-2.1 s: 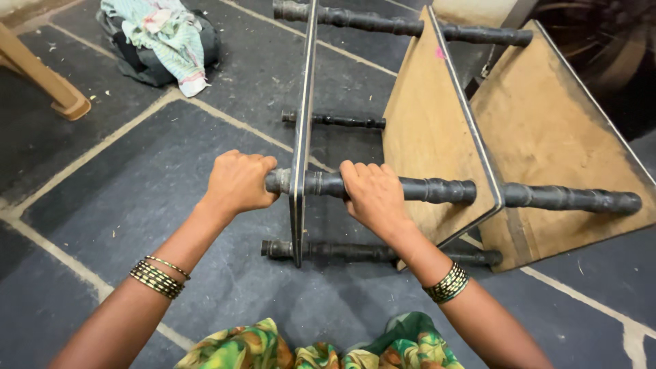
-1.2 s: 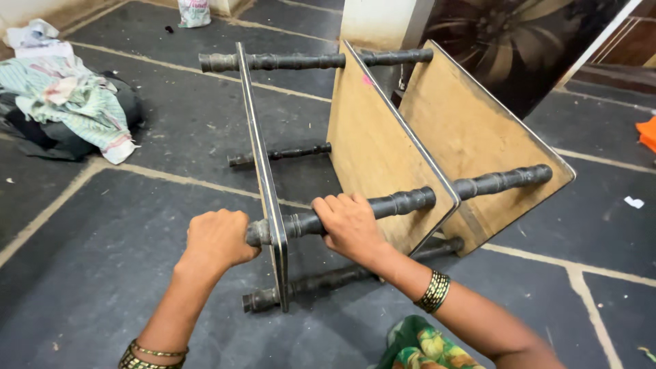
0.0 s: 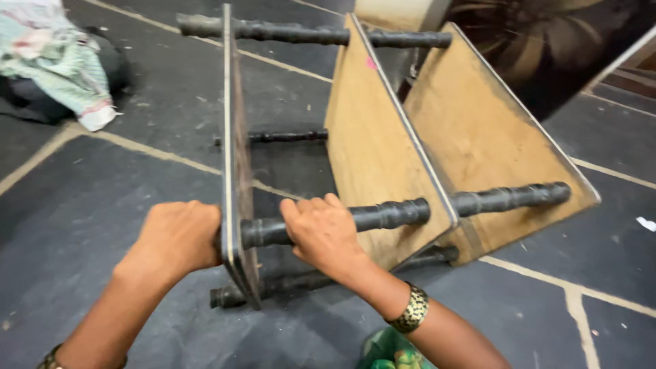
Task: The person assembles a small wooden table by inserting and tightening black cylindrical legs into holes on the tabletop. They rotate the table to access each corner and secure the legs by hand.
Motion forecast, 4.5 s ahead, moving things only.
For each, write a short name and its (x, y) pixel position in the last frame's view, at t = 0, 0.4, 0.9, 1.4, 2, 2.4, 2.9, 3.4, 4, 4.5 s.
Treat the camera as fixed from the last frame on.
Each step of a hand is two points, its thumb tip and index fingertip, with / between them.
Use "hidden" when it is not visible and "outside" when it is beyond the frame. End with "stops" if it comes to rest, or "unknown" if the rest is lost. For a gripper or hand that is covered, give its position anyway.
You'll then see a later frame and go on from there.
short black table leg: (195, 238) (188, 238) (183, 214) (178, 188) stops
long black turned table leg: (510, 198) (510, 198) (510, 198) (510, 198) (510, 198) (510, 198) (510, 198) (483, 195) (484, 197) (479, 194)
left hand: (220, 245)/(206, 234) (220, 252)/(212, 200) (205, 258)/(235, 185) (318, 248)/(323, 199) (314, 215)/(321, 191) (308, 205)/(313, 178) (303, 197)/(304, 174) (310, 203)/(312, 175) (324, 194)/(319, 190) (322, 194)/(318, 189)
right hand: (299, 227)/(296, 220) (309, 242)/(293, 208) (374, 221)/(378, 202) (413, 223)/(426, 203) (427, 215)/(429, 200) (416, 207)/(411, 208) (413, 206)/(414, 194) (451, 201)/(461, 181) (462, 201)/(463, 193) (473, 188)/(476, 177)

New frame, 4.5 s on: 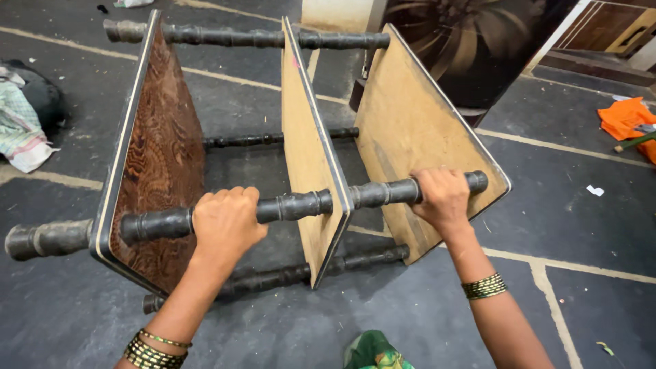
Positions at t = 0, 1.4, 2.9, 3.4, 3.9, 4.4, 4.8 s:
three-tier wooden table: (313, 154) (311, 145) (298, 163) (323, 148) (320, 144) (319, 146) (317, 160)
long black turned table leg: (420, 190) (387, 204) (390, 215) (394, 215) stops
left hand: (255, 213)/(248, 209) (225, 193)/(220, 177) (374, 205)/(375, 208) (378, 230)/(377, 210) (385, 207)/(384, 208) (379, 241)/(372, 204) (374, 204)/(375, 205)
right hand: (413, 185)/(413, 174) (422, 206)/(423, 200) (403, 219)/(406, 211) stops

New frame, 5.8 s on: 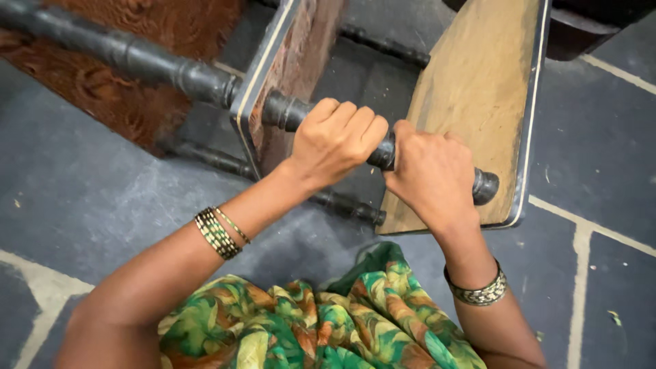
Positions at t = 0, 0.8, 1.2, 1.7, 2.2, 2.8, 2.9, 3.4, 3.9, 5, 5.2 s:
three-tier wooden table: (292, 56) (295, 32) (302, 20) (283, 4) (275, 27) (272, 27) (275, 27) (297, 12) (280, 24) (287, 22) (289, 25)
long black turned table leg: (381, 150) (378, 147) (383, 149) (393, 143) (394, 151) (378, 140) (375, 142) (379, 140) (382, 142) (373, 138) (384, 140)
left hand: (370, 129)/(362, 136) (336, 144)/(339, 130) (348, 132)/(348, 128) (228, 109)/(243, 38) (247, 91)/(245, 90) (246, 94)/(241, 87) (245, 93)/(239, 87) (242, 91)/(238, 78) (239, 99)/(238, 80) (240, 100)/(240, 80) (244, 95)/(244, 79)
right hand: (392, 160)/(403, 148) (393, 164)/(404, 148) (387, 167)/(403, 148) (333, 158)/(345, 97) (316, 131)/(319, 109) (292, 136)/(294, 82) (297, 144)/(298, 89) (305, 141)/(320, 95) (306, 128)/(315, 102) (304, 126)/(302, 100) (316, 118)/(318, 102)

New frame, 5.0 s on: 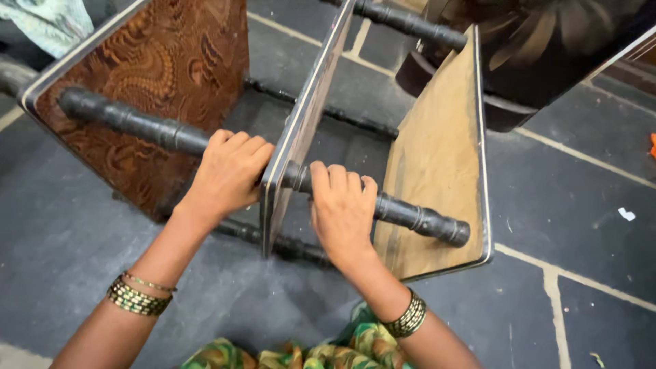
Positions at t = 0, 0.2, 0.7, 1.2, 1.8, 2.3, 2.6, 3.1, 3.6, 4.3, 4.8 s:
three-tier wooden table: (308, 118) (309, 119) (304, 117) (301, 122) (307, 116) (305, 125) (313, 121) (318, 110) (307, 132) (300, 118) (297, 123)
long black turned table leg: (377, 205) (384, 206) (376, 204) (379, 208) (371, 207) (374, 207) (371, 205) (367, 199) (366, 200) stops
left hand: (264, 174)/(268, 159) (268, 170)/(271, 158) (267, 174)/(268, 159) (262, 172)/(267, 156) (341, 225)/(362, 180) (352, 204)/(361, 199) (351, 202)/(358, 197) (385, 200)/(388, 193) (388, 215)/(389, 214) (399, 206)/(397, 204) (385, 224)/(388, 218)
right hand: (318, 195)/(319, 175) (327, 188)/(330, 176) (311, 195)/(318, 179) (316, 195)/(321, 180) (364, 231)/(385, 188) (397, 218)/(398, 211) (398, 222)/(394, 211) (396, 216)/(401, 208) (399, 218)/(407, 211) (405, 214)/(413, 207) (400, 231)/(414, 220)

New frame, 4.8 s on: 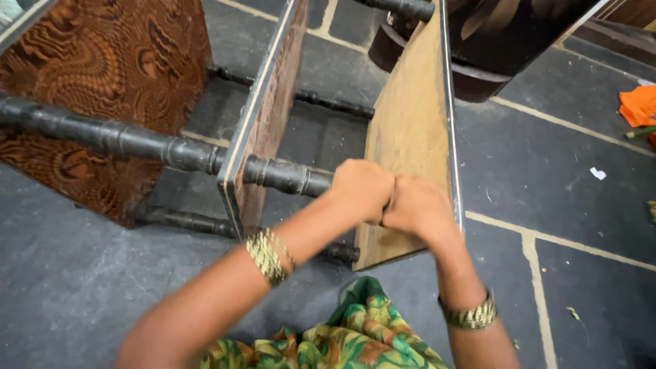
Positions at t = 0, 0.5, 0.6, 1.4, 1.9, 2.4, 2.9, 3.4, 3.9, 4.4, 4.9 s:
three-tier wooden table: (264, 113) (275, 104) (274, 101) (280, 105) (297, 98) (336, 97) (309, 95) (307, 91) (288, 87) (278, 89) (274, 92)
long black turned table leg: (340, 188) (346, 189) (346, 188) (342, 191) (344, 188) (340, 185) (323, 185) (327, 185) stops
left hand: (366, 208)/(368, 202) (333, 200)/(333, 187) (332, 196)/(333, 186) (332, 192)/(335, 183) (330, 192)/(333, 182) (326, 193)/(336, 171) (339, 200)/(336, 180) (340, 196)/(339, 180) (339, 193)/(337, 181) (334, 190)/(336, 179) (321, 209)/(312, 184)
right hand: (381, 214)/(394, 200) (384, 204)/(387, 192) (385, 204)/(383, 190) (366, 212)/(366, 187) (370, 193)/(372, 173) (363, 210)/(376, 176) (463, 220)/(454, 209) (458, 207)/(434, 217) (429, 216)/(439, 200) (452, 213)/(438, 203) (386, 252)/(398, 244)

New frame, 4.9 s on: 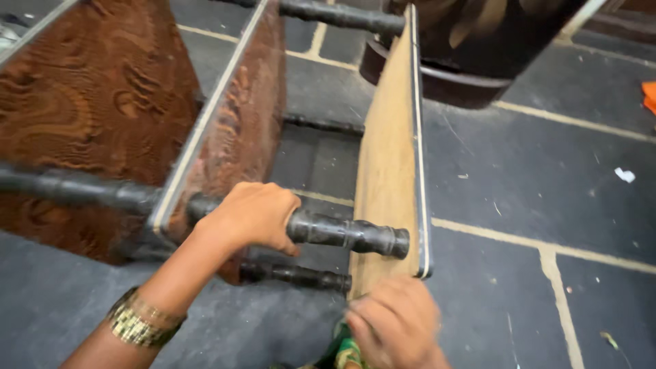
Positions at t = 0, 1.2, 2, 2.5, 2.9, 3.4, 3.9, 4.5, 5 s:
three-tier wooden table: (234, 133) (229, 139) (224, 134) (220, 155) (225, 154) (246, 130) (229, 137) (245, 127) (235, 139)
long black turned table leg: (299, 225) (302, 222) (299, 222) (305, 226) (299, 223) (287, 221) (289, 222) (287, 219) (293, 224)
left hand: (290, 252)/(281, 225) (287, 219)/(287, 214) (285, 214)/(282, 214) (291, 213)/(286, 217) (286, 215)/(284, 217) (280, 216)/(279, 213) (277, 220)/(277, 215) (282, 216)/(282, 210) (282, 227)/(289, 207)
right hand: (356, 302)/(367, 294) (326, 233)/(323, 221) (331, 239)/(329, 221) (331, 238)/(330, 219) (459, 258)/(452, 253) (425, 245)/(419, 230) (422, 241)/(409, 235) (423, 246)/(415, 226) (437, 246)/(433, 219)

